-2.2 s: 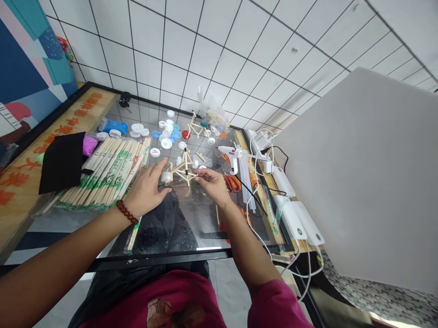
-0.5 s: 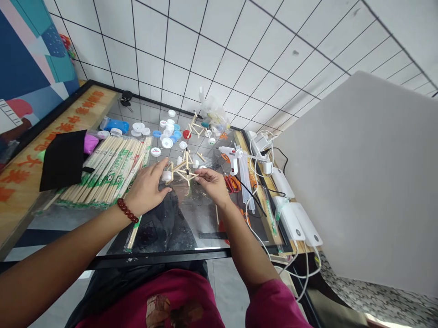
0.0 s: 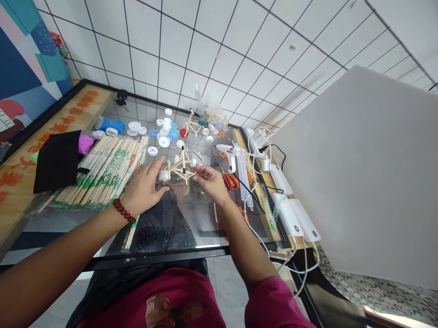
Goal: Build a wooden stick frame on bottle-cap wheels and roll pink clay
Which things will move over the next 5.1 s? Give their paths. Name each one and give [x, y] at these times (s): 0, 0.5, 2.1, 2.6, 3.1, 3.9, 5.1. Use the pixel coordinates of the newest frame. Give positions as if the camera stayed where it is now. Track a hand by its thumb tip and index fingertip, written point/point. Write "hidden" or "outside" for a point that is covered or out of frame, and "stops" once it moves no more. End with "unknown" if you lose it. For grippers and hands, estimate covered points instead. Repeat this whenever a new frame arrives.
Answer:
right hand: [191, 178]/[193, 170] [195, 174]/[195, 170] [297, 323]/[276, 316] [244, 316]/outside [209, 230]/[202, 230] [183, 276]/[183, 287] [178, 276]/[169, 286]

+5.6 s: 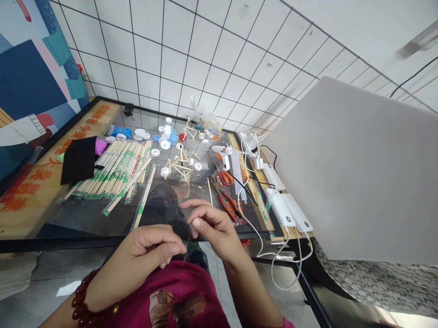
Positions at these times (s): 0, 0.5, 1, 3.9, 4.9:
left hand: [182, 241]/[185, 258] [180, 208]/[180, 202] [183, 206]/[185, 199] unknown
right hand: [190, 221]/[187, 223] [256, 240]/[253, 241] [329, 267]/[339, 266] [294, 240]/[297, 240] [178, 166]/[182, 149]

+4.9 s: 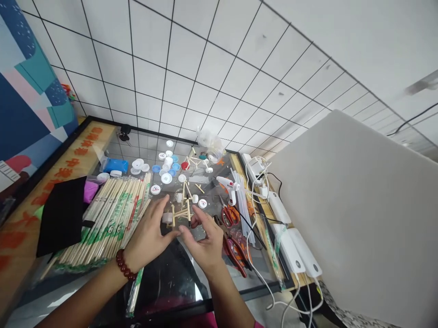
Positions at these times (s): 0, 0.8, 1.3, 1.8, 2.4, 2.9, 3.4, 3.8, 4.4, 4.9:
left hand: [175, 225]/[170, 196] [172, 222]/[174, 202] [172, 222]/[174, 202] [172, 222]/[174, 202] [172, 224]/[169, 198] [152, 204]/[141, 182] [178, 230]/[165, 190] [175, 227]/[162, 191] [180, 232]/[161, 193] [178, 230]/[163, 192]
right hand: [185, 225]/[191, 206] [191, 222]/[188, 208] [190, 221]/[189, 208] [193, 221]/[187, 209] [199, 225]/[203, 208] [223, 207]/[219, 199] [214, 209]/[209, 199] [216, 206]/[211, 196] [203, 189]/[202, 189] [214, 197]/[210, 196]

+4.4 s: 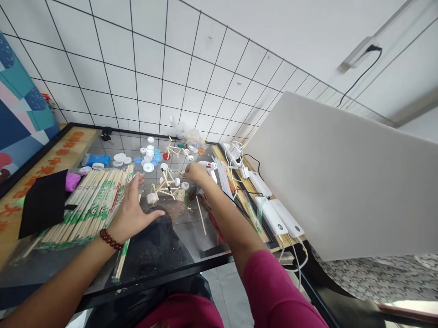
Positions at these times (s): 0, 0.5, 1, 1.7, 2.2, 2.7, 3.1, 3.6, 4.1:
left hand: [163, 208]/[139, 172] [162, 209]/[142, 173] [159, 207]/[145, 174] [160, 207]/[149, 176] [160, 206]/[150, 176] [159, 204]/[151, 180] [158, 203]/[150, 179] [158, 206]/[148, 176] [141, 200]/[124, 169]
right hand: [185, 175]/[185, 175] [195, 178]/[192, 180] [193, 186]/[190, 186] [183, 194]/[176, 191] [184, 193]/[177, 188] [183, 196]/[175, 190] [183, 195]/[176, 189] [191, 189]/[186, 178] [215, 179]/[210, 171]

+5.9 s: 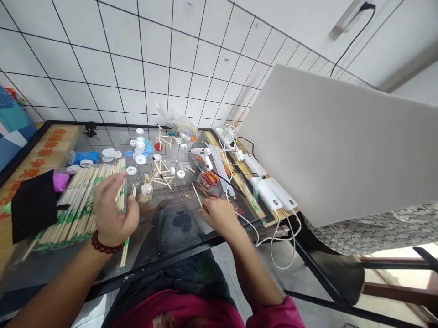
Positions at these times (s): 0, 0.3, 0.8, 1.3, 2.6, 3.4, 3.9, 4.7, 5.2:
short wooden stick: [190, 169] [190, 169] [190, 167] [167, 207] [170, 198] [168, 200] stops
right hand: [201, 209]/[203, 211] [200, 185]/[200, 188] [195, 170]/[192, 169] [172, 207]/[174, 208] [172, 200]/[173, 196] [170, 202]/[169, 202] stops

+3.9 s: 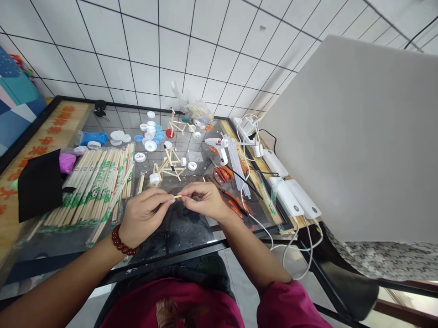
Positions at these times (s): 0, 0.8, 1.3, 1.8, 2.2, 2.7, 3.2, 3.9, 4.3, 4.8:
right hand: [178, 200]/[177, 199] [177, 199]/[177, 200] [177, 199]/[176, 198] [179, 200]/[179, 202] [178, 196]/[177, 198] [177, 204]/[181, 202] [180, 196]/[177, 197] [175, 197]/[175, 200] [178, 196]/[176, 195] [199, 177]/[203, 193]

